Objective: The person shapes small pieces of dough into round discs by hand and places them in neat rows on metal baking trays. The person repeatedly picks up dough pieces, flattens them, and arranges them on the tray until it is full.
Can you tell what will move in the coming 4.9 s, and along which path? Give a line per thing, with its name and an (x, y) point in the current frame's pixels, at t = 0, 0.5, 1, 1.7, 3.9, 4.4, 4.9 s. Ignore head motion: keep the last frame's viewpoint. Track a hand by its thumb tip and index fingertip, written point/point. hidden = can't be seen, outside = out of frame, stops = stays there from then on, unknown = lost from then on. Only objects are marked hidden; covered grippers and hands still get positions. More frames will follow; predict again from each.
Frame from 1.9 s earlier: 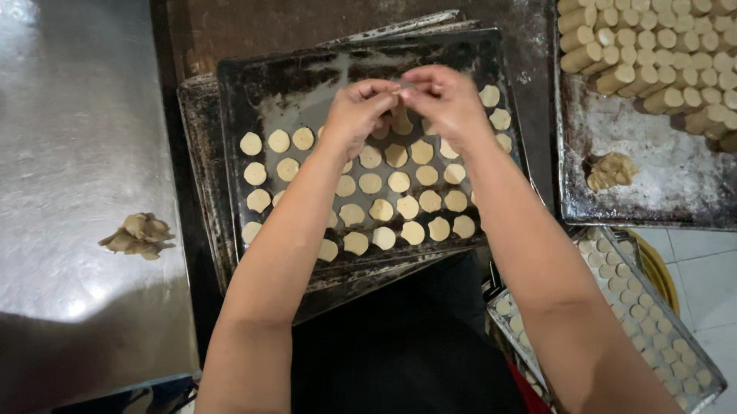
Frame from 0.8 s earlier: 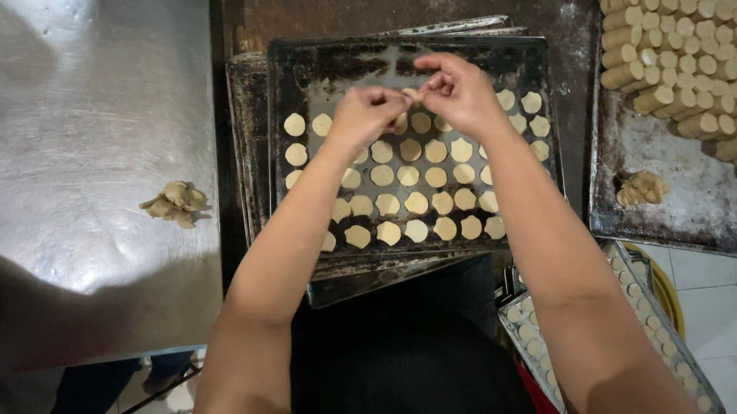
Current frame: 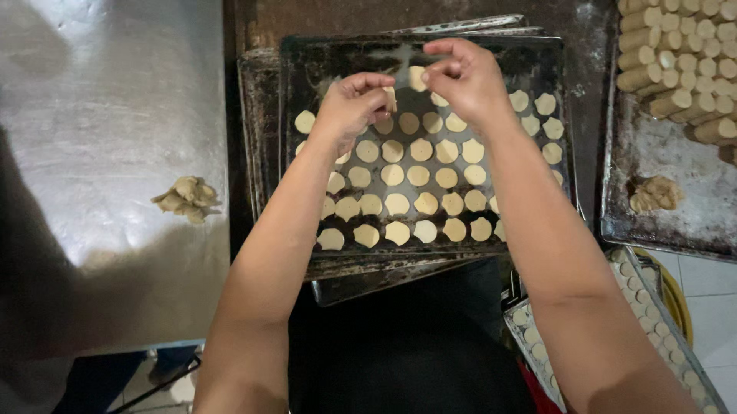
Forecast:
small metal cutting blade: (403, 76) (385, 79) hidden hidden hidden hidden hidden
short dough log: (388, 99) (372, 98) (339, 101) (303, 94) hidden hidden hidden
short dough log: hidden hidden hidden hidden outside (519, 57) (279, 110)
left hand: (388, 93)/(391, 84) (369, 91)/(371, 83) (338, 92)/(341, 85) (300, 90)/(290, 77) (259, 236)/(267, 212) (347, 127)/(332, 92) (280, 110)/(279, 96)
right hand: (427, 81)/(427, 55) (386, 92)/(383, 72) (372, 92)/(376, 68) (341, 76)/(337, 50) outside (506, 80)/(526, 31) (300, 93)/(295, 67)

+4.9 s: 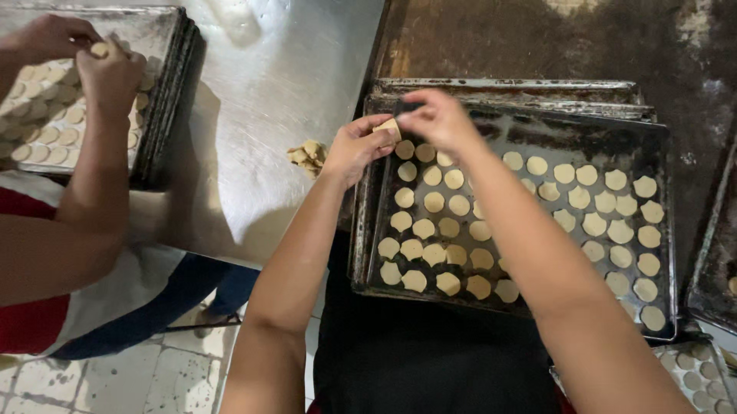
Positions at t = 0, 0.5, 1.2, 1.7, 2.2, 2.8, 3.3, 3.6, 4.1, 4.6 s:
short dough log: (388, 130) (391, 132) (430, 133) (453, 138) (483, 143) (507, 138) (545, 141) (565, 143) (586, 144) (610, 134)
left hand: (390, 129)/(391, 118) (393, 128)/(396, 118) (424, 128)/(431, 121) (453, 132)/(462, 124) (483, 137)/(495, 128) (508, 140)/(511, 131) (548, 139)/(554, 133) (567, 136)/(574, 131) (590, 137)/(597, 131) (612, 129)/(618, 121)
right hand: (410, 119)/(411, 97) (420, 124)/(423, 101) (447, 129)/(450, 108) (474, 136)/(481, 115) (513, 142)/(519, 120) (540, 146)/(549, 125) (569, 144)/(578, 123) (594, 144)/(606, 126) (620, 144)/(632, 124) (638, 133)/(649, 116)

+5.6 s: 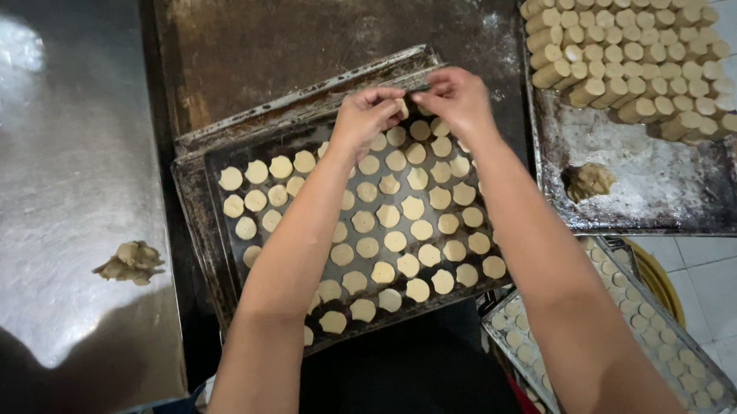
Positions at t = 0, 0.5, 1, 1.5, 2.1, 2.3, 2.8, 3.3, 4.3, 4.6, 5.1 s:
small metal cutting blade: (417, 90) (395, 87) hidden hidden hidden hidden hidden hidden hidden hidden hidden
short dough log: (400, 108) (392, 106) (373, 118) hidden hidden hidden hidden hidden hidden hidden hidden
short dough log: hidden hidden hidden (568, 91) (340, 118) (330, 123) (324, 130) (304, 142) (294, 145) (283, 135) (273, 140)
left hand: (398, 102)/(402, 95) (384, 107)/(388, 95) (365, 126)/(364, 115) (347, 143)/(348, 129) (348, 125)/(347, 108) (330, 121)/(329, 110) (322, 125)/(324, 115) (303, 128)/(306, 125) (294, 130)/(301, 129) (283, 132)/(283, 122) (271, 138)/(272, 129)
right hand: (418, 101)/(424, 80) (399, 101)/(398, 83) (400, 104)/(403, 77) (562, 105)/(592, 63) (364, 132)/(349, 101) (359, 104)/(358, 76) (357, 117)/(356, 86) (333, 120)/(327, 93) (338, 110)/(332, 80) (321, 124)/(314, 95) (289, 129)/(281, 102)

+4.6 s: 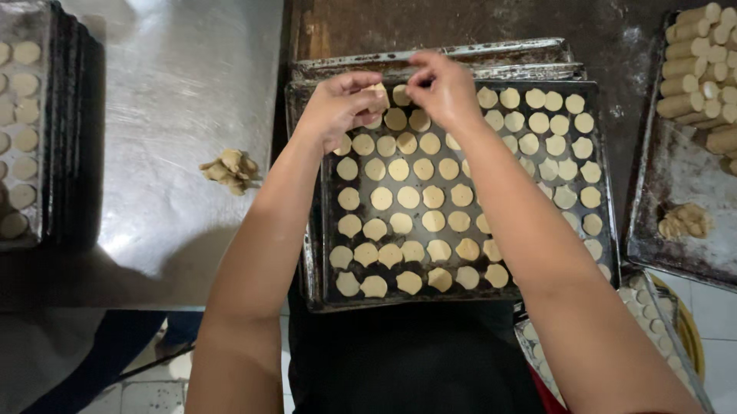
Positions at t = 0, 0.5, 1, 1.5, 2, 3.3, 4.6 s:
dark metal baking tray: (463, 191) (463, 191) (463, 191) (463, 191) (463, 191) (461, 184) (639, 286)
short dough log: (375, 97) (364, 99) (339, 99) (315, 105) (292, 205) (304, 281) (442, 305)
left hand: (376, 94)/(378, 83) (363, 97)/(365, 88) (339, 94)/(342, 85) (316, 99)/(317, 87) (290, 199)/(303, 180) (329, 292)/(310, 254) (462, 320)/(459, 287)
right hand: (413, 94)/(414, 62) (383, 91)/(382, 63) (374, 89)/(369, 62) (354, 87)/(354, 58) (358, 107)/(353, 80) (641, 202)/(643, 211) outside

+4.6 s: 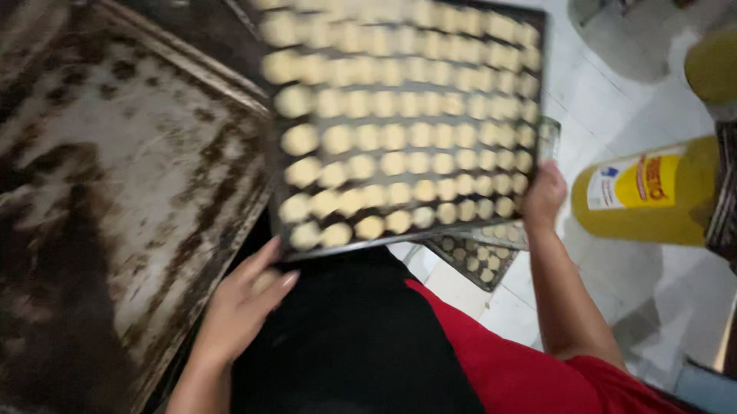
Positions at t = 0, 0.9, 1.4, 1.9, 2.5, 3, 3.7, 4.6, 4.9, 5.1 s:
dark metal baking tray: (409, 127) (506, 210) (445, 255) stops
small metal cutting blade: hidden hidden (323, 194) (188, 284) hidden hidden hidden hidden hidden hidden
short dough log: (266, 279) (198, 332) (145, 373) outside outside outside (124, 408) (175, 360) (200, 335) (214, 316)
round dough disc: hidden hidden hidden hidden hidden (89, 400) outside stops
left hand: (290, 279)/(274, 245) (421, 233)/(436, 204) (173, 359)/(135, 354) outside outside outside (127, 410)/(109, 403) (178, 360)/(165, 348) (202, 336)/(191, 321) (213, 323)/(204, 304)
right hand: (552, 164)/(538, 170) (570, 272)/(570, 284) (315, 197)/(317, 183) (150, 272)/(147, 257) outside (95, 405)/(60, 385) (125, 392)/(99, 376) (200, 326)/(177, 301) (223, 306)/(202, 281) (237, 289)/(223, 268)

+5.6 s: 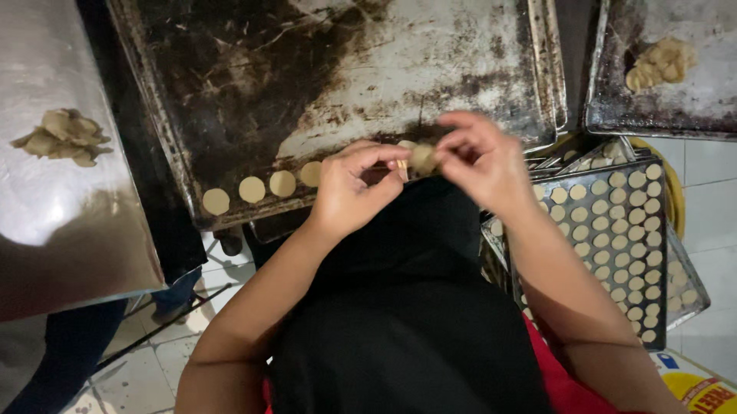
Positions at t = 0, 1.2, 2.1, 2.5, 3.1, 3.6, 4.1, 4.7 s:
small metal cutting blade: hidden hidden hidden hidden (530, 103) (509, 91) (476, 85) hidden
short dough log: hidden hidden (522, 103) (510, 121) (498, 110) (483, 103) (445, 111) (391, 124)
left hand: (403, 171)/(407, 150) (374, 199)/(366, 175) (530, 124)/(537, 93) (521, 133)/(528, 109) (509, 117)/(516, 96) (491, 115)/(498, 90) (451, 118)/(457, 95) (397, 130)/(401, 105)
right hand: (436, 159)/(439, 120) (533, 94)/(555, 69) (553, 127)/(568, 92) (547, 129)/(564, 88) (540, 110)/(551, 80) (516, 104)/(522, 76) (480, 108)/(489, 72) (433, 112)/(440, 76)

